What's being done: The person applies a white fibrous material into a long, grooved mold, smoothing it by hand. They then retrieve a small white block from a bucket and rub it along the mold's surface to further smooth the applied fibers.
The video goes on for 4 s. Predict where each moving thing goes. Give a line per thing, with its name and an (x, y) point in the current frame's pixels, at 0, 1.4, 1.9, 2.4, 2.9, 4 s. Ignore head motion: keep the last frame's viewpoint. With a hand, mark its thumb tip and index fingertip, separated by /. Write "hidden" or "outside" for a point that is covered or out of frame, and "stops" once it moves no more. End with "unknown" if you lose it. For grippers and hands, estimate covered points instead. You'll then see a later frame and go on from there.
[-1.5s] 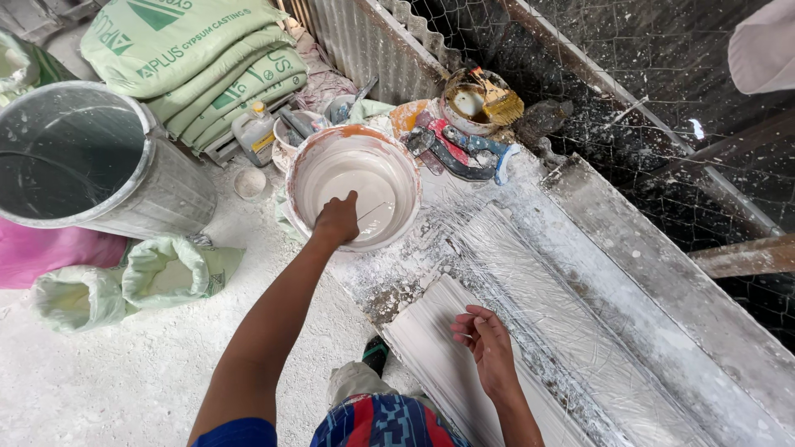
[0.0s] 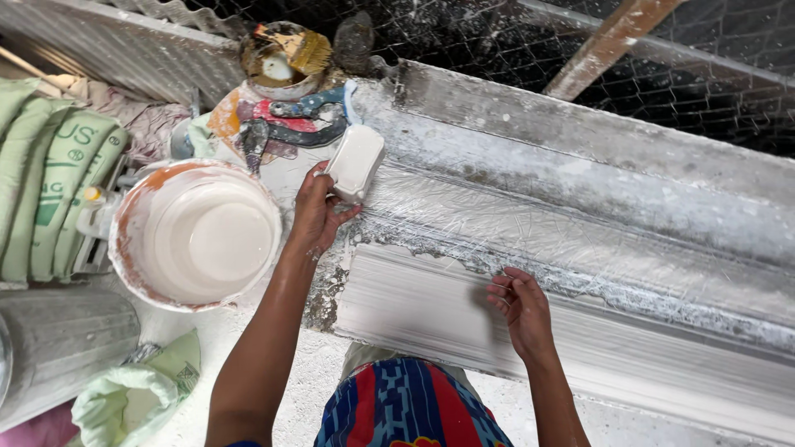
small white rectangular plastic scoop: (354, 161) (373, 180) (445, 197) (573, 224) (754, 271) outside
left hand: (330, 179)/(334, 162) (359, 184)/(355, 168) (432, 199)/(432, 182) (558, 224)/(557, 205) (741, 269)/(746, 249) outside
right hand: (518, 280)/(507, 270) (540, 321)/(530, 309) (578, 356)/(568, 340) (712, 431)/(699, 411) outside outside

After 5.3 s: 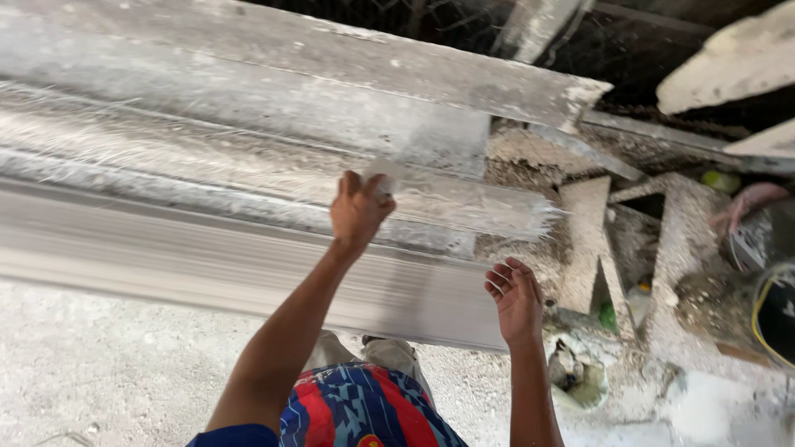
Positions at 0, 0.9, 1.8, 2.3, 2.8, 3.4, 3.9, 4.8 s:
small white rectangular plastic scoop: (381, 178) outside outside outside outside outside outside outside
left hand: (389, 202)/(382, 176) outside outside outside outside outside outside outside
right hand: (519, 273)/(510, 262) (145, 175)/(142, 169) outside outside outside outside outside outside

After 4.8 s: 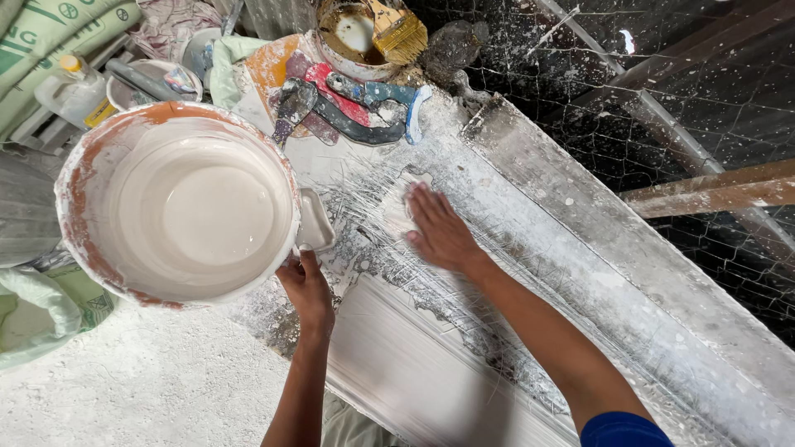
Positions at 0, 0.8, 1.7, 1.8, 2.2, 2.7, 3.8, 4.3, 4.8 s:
left hand: (305, 249)/(278, 241) (363, 301)/(339, 280) (493, 385)/(482, 362) (530, 426)/(520, 405) outside outside outside outside outside
right hand: (403, 237)/(405, 197) (392, 219)/(393, 182) (539, 336)/(530, 297) (565, 357)/(554, 320) (669, 439)/(654, 401) outside outside outside outside

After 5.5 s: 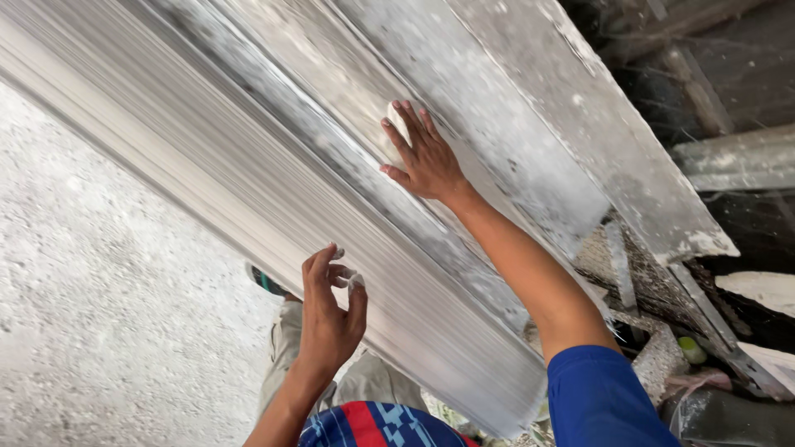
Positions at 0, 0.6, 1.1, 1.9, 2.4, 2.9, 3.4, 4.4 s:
left hand: (356, 282)/(332, 244) (118, 159)/(56, 103) outside outside outside outside outside outside
right hand: (381, 168)/(384, 119) (240, 31)/outside outside outside outside outside outside outside

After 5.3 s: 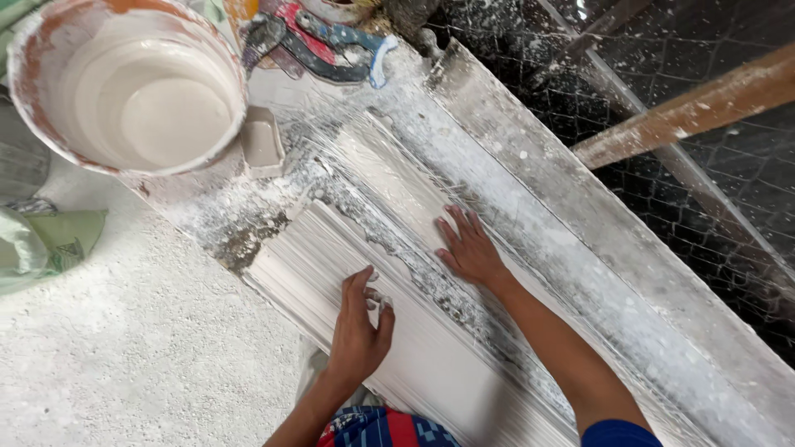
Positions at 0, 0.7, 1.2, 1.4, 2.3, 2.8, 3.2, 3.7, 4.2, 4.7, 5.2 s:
left hand: (387, 307)/(369, 268) (332, 116)/(315, 55) (357, 133)/(374, 123) (345, 148)/(357, 139) (341, 126)/(380, 160) (445, 220)/(485, 251) (541, 299)/(582, 329) (646, 402)/(681, 424) outside outside outside
right hand: (438, 250)/(440, 217) (344, 203)/(348, 170) (366, 199)/(379, 170) (388, 212)/(405, 190) (435, 245)/(454, 233) (508, 315)/(530, 313) (553, 358)/(578, 357) outside outside outside outside

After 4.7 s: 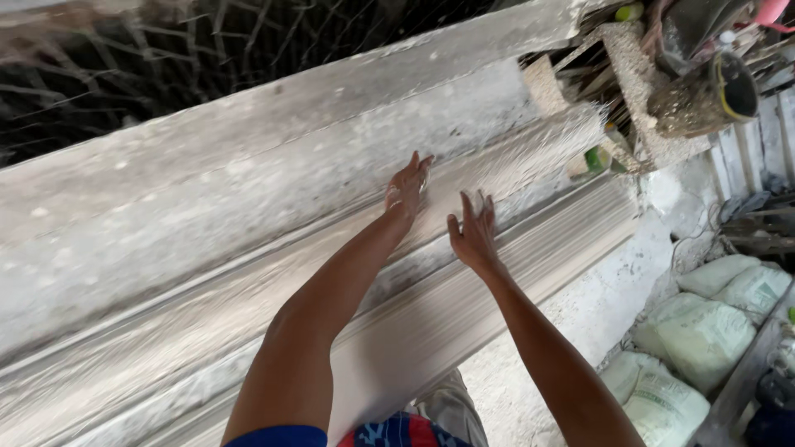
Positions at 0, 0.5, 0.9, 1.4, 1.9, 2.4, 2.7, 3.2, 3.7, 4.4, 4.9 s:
left hand: (389, 191)/(426, 175) (469, 148)/(501, 132) (517, 133)/(542, 114) (588, 99)/(606, 88) (592, 148)/(590, 125) (583, 123)/(577, 111) (595, 114)/(591, 116) (559, 128)/(551, 130) (587, 144)/(561, 133) (596, 163)/(559, 159) (566, 180)/(534, 170)
right hand: (444, 211)/(461, 181) (578, 132)/(588, 110) (586, 116)/(586, 99) (593, 84)/(581, 89) (569, 93)/(555, 85) (580, 125)/(562, 124) (587, 128)/(577, 133) (563, 136)/(552, 120) (563, 130)/(552, 118) (578, 152)/(559, 123) (541, 177)/(516, 156)

